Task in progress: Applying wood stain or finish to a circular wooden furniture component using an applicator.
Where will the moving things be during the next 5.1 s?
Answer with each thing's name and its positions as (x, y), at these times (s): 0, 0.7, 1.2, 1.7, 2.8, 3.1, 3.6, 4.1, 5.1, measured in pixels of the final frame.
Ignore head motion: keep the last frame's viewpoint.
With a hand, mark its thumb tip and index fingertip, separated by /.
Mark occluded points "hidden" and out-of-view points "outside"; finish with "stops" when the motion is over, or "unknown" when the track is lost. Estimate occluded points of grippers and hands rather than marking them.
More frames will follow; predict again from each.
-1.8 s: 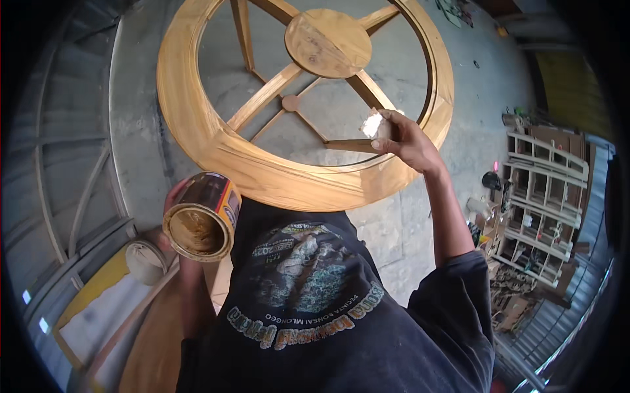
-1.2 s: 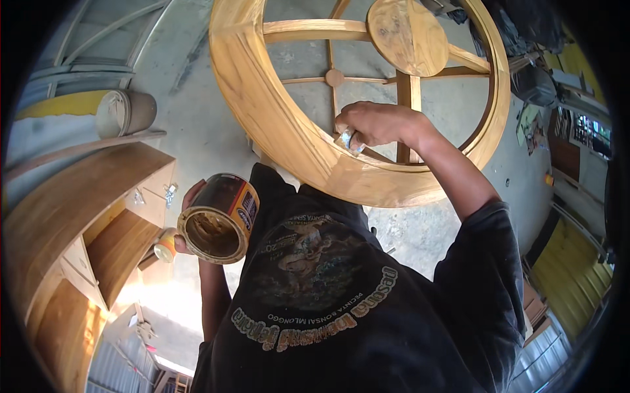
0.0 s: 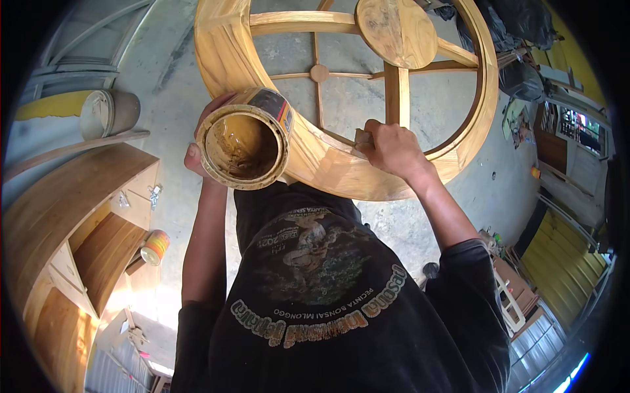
open can of wood filler: (246, 137) (243, 143) (243, 144) (239, 141) (202, 154) (207, 135) (230, 131) (224, 130) (223, 128)
small flat scraper applicator: (364, 140) (357, 140) (344, 153) (348, 146) (334, 97) (285, 51) (261, 12) (272, 16) (271, 14)
left hand: (183, 144)/(231, 94) (179, 148)/(228, 104) (176, 154)/(229, 105) (174, 142)/(225, 102) (137, 158)/(195, 112) (146, 130)/(201, 96) (171, 120)/(235, 92) (159, 115)/(229, 91) (162, 114)/(227, 87)
right hand: (366, 142)/(373, 135) (364, 146)/(362, 133) (353, 163)/(347, 153) (349, 149)/(336, 141) (337, 104)/(334, 95) (285, 55)/(287, 52) (256, 17)/(265, 22) (273, 16)/(274, 16) (266, 17)/(267, 15)

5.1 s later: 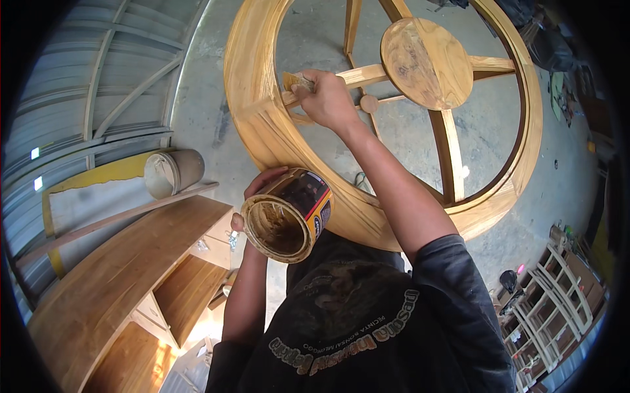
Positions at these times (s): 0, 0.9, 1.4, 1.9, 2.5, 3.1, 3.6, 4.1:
open can of wood filler: (286, 214) (295, 218) (294, 219) (292, 220) (291, 216) (296, 214) (296, 216) (269, 236)
small flat scraper applicator: (298, 83) (290, 100) (299, 77) (293, 75) (289, 86) (285, 96) (284, 97) (346, 89)
left hand: (229, 218)/(281, 168) (243, 219)/(294, 166) (244, 217)/(296, 167) (243, 218)/(297, 169) (232, 218)/(293, 165) (244, 216)/(290, 163) (247, 218)/(292, 164) (218, 251)/(240, 214)
right hand: (295, 88)/(295, 84) (307, 105)/(285, 98) (292, 84)/(304, 88) (282, 85)/(294, 85) (286, 92)/(287, 87) (299, 104)/(285, 94) (297, 107)/(282, 100) (342, 100)/(339, 91)

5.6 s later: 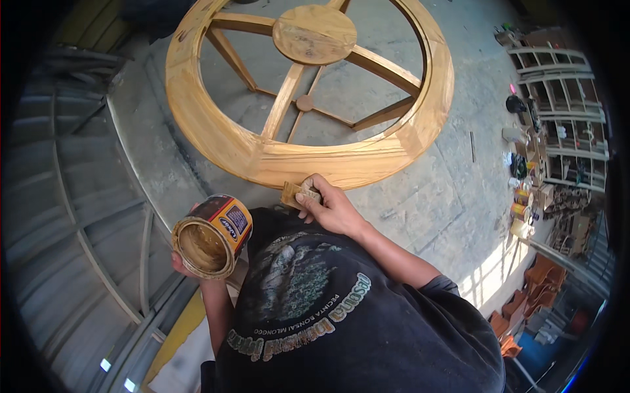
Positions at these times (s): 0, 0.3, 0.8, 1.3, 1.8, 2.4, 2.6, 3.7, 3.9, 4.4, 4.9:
open can of wood filler: (213, 236) (208, 176) (357, 124) (357, 118) (354, 119) (358, 123) (352, 118) (363, 127) (366, 130) (364, 124) (368, 123)
small flat scraper applicator: (299, 196) (326, 194) (328, 243) (326, 229) (339, 210) (406, 166) (407, 156) (357, 186) (357, 181) (353, 184) (330, 196)
left hand: (166, 254)/(187, 208) (157, 159)/(204, 131) (339, 106)/(369, 91) (349, 113)/(371, 88) (350, 118)/(364, 86) (355, 125)/(370, 89) (346, 117)/(364, 87) (358, 137)/(378, 95) (361, 137)/(382, 97) (351, 118)/(384, 98) (347, 111)/(384, 97)
right hand: (297, 197)/(303, 197) (322, 194)/(323, 194) (339, 250)/(332, 235) (333, 236)/(325, 224) (341, 212)/(339, 199) (404, 166)/(410, 160) (406, 157)/(412, 151) (344, 188)/(363, 184) (341, 184)/(358, 179) (349, 185)/(358, 177) (326, 193)/(336, 187)

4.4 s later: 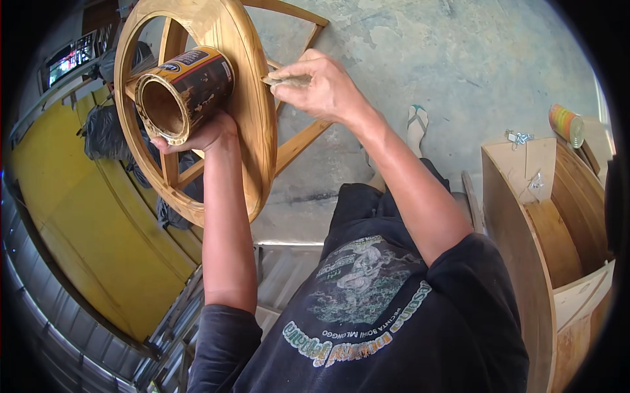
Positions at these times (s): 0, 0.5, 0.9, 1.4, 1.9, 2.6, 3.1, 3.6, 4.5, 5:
open can of wood filler: (184, 94) (185, 89) (184, 78) (185, 72) (182, 72) (178, 68) (178, 56) (172, 73) (167, 100) hidden
small flat scraper applicator: (283, 81) (302, 112) (294, 152) (306, 130) (297, 175) (292, 153) (273, 207) (280, 215) (280, 202) (274, 210)
left hand: (149, 143)/(159, 80) (151, 142)/(160, 79) (149, 134)/(158, 66) (149, 131)/(157, 66) (146, 133)/(155, 65) (149, 121)/(160, 61) (150, 109)/(162, 54) (148, 115)/(152, 60) (173, 134)/(192, 64) (161, 125)/(187, 54)
right hand: (277, 91)/(275, 72) (291, 121)/(292, 102) (291, 155)/(287, 135) (300, 132)/(295, 116) (292, 186)/(291, 170) (284, 164)/(287, 142) (269, 216)/(269, 199) (280, 218)/(278, 202) (268, 207)/(277, 189) (266, 212)/(272, 200)

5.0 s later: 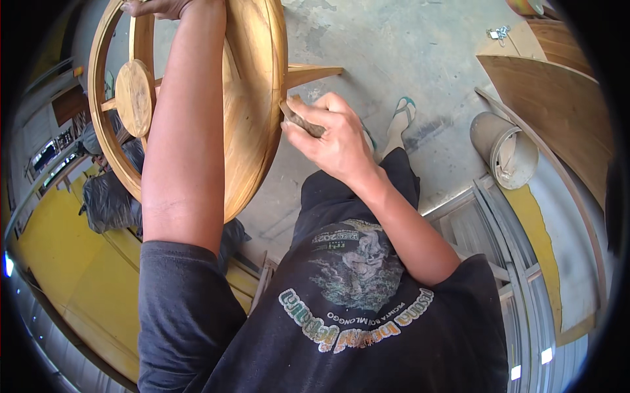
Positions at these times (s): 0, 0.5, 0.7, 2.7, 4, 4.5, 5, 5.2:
open can of wood filler: hidden hidden hidden hidden (329, 242) (320, 238) (299, 238) (286, 231)
small flat scraper applicator: (300, 120) (306, 117) (302, 112) (305, 129) (276, 41) (265, 50) (282, 30) (261, 179)
left hand: outside (122, 7)/outside (127, 6)/outside (132, 10)/outside (293, 270)/(303, 214) (285, 262)/(297, 210) (273, 264)/(275, 219) (268, 259)/(264, 222)
right hand: (289, 129)/(292, 103) (295, 122)/(294, 97) (299, 119)/(297, 94) (305, 137)/(302, 111) (282, 34)/(277, 34) (272, 43)/(256, 51) (272, 39)/(282, 33) (264, 189)/(261, 172)

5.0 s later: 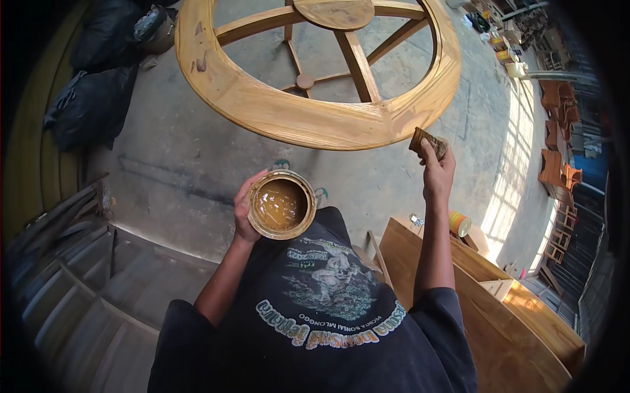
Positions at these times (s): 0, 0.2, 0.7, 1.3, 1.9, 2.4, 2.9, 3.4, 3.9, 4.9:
open can of wood filler: (282, 203) (279, 189) (296, 190) (377, 195) (312, 200) (190, 193) (127, 134) (134, 52) (137, 38) (138, 28)
small flat scraper applicator: (427, 144) (377, 167) (313, 189) (382, 212) (296, 193) (212, 174) (152, 119) (262, 34) (291, 20) (294, 19)
left hand: (242, 200)/(265, 172) (244, 192)/(250, 163) (286, 210)/(272, 155) (378, 213)/(362, 162) (303, 217)/(276, 180) (160, 210)/(165, 183) (92, 155)/(108, 127) (99, 50)/(125, 37) (111, 28)/(136, 22) (116, 19)/(139, 15)
right hand: (423, 141)/(422, 142) (376, 173)/(377, 165) (310, 201)/(313, 194) (383, 209)/(386, 207) (320, 207)/(317, 200) (217, 178)/(218, 169) (160, 114)/(155, 111) (267, 33)/(266, 32) (294, 33)/(290, 17) (293, 26)/(299, 11)

